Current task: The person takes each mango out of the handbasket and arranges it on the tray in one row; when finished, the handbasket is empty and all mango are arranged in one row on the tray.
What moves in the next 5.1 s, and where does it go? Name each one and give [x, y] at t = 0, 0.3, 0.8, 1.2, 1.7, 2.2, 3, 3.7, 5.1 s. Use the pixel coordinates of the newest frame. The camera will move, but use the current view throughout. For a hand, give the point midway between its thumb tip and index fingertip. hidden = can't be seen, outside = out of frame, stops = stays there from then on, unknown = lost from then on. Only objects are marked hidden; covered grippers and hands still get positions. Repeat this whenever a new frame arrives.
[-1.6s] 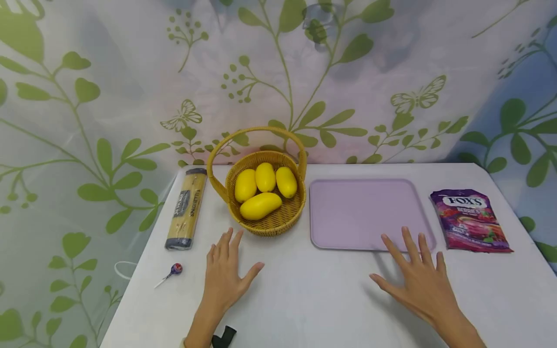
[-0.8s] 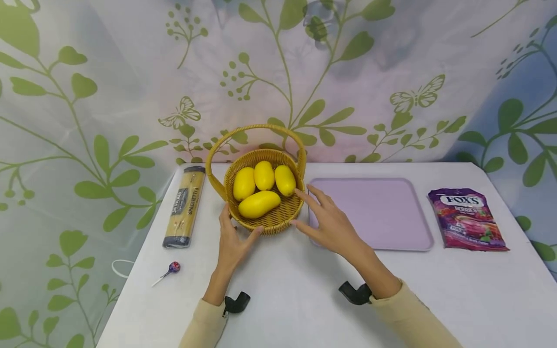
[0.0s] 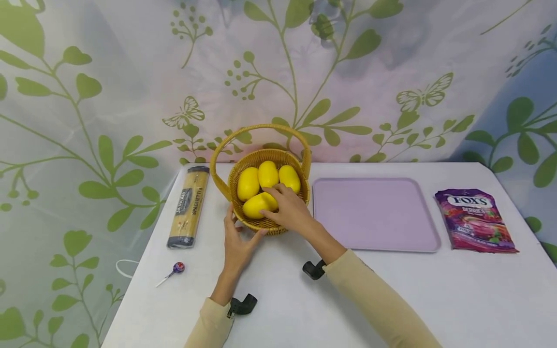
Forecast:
yellow mango: [260, 205] [259, 206] [264, 210] [266, 209] [266, 209] [268, 207] [286, 198] [335, 195] [332, 202]
right hand: [265, 202] [263, 206] [262, 211] [263, 212] [263, 212] [265, 210] [283, 201] [333, 200] [331, 206]

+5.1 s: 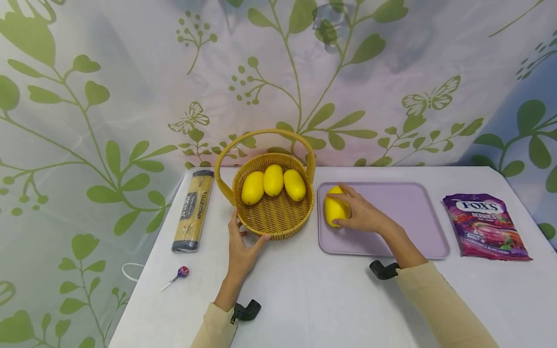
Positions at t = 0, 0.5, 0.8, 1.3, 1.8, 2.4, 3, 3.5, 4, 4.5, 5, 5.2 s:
yellow mango: [273, 180] [273, 180] [273, 180] [273, 180] [272, 181] [273, 180] [273, 197] [273, 195] [272, 193] [272, 189] [272, 184] [272, 184]
right hand: [336, 210] [337, 206] [334, 206] [308, 207] [272, 189] [273, 186] [273, 201] [271, 200] [273, 198] [272, 196] [274, 190] [274, 191]

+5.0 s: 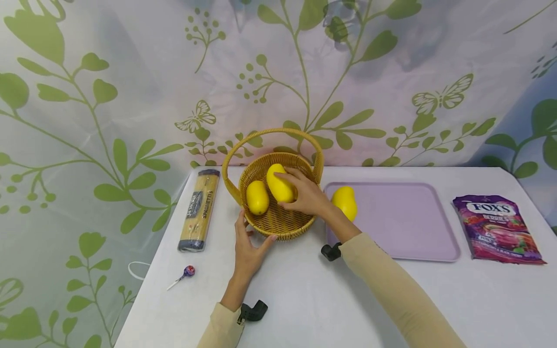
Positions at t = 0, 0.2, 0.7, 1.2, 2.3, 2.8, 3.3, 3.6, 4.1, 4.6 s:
yellow mango: [279, 184] [279, 184] [279, 188] [291, 193] [374, 198] [372, 208] stops
right hand: [281, 190] [281, 190] [278, 195] [289, 202] [373, 205] [372, 215] [370, 214] [370, 215] [370, 211] [363, 209]

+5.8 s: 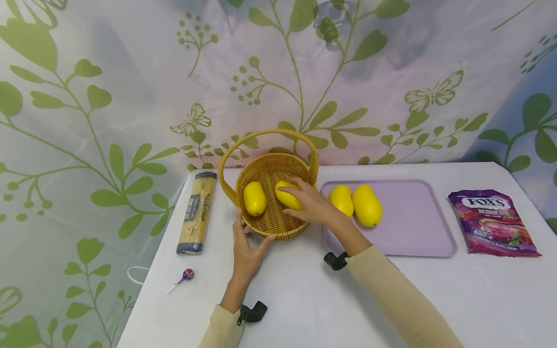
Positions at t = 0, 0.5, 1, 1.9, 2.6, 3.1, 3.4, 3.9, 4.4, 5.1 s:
yellow mango: [290, 195] [287, 195] [280, 199] [281, 199] [280, 195] [291, 187] [308, 186] [355, 184] [390, 190] [397, 203]
right hand: [285, 200] [285, 201] [280, 205] [280, 205] [280, 203] [291, 197] [307, 196] [356, 194] [391, 198] [396, 208]

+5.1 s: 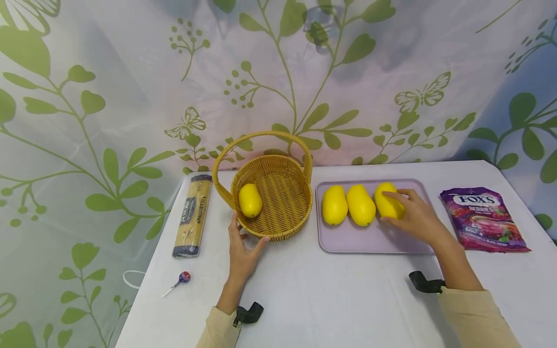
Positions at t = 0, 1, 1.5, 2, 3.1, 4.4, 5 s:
right hand: [388, 207] [386, 208] [387, 207] [366, 202] [288, 216] [252, 203] [250, 206]

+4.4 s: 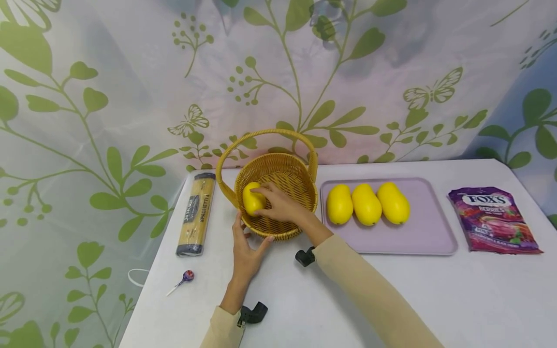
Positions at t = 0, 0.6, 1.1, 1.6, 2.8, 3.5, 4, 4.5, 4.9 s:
yellow mango: [253, 198] [255, 202] [256, 203] [257, 202] [287, 193] [327, 192] [394, 186] [424, 192] [424, 199]
right hand: [256, 203] [254, 205] [255, 208] [255, 209] [286, 201] [327, 204] [394, 193] [425, 199] [420, 203]

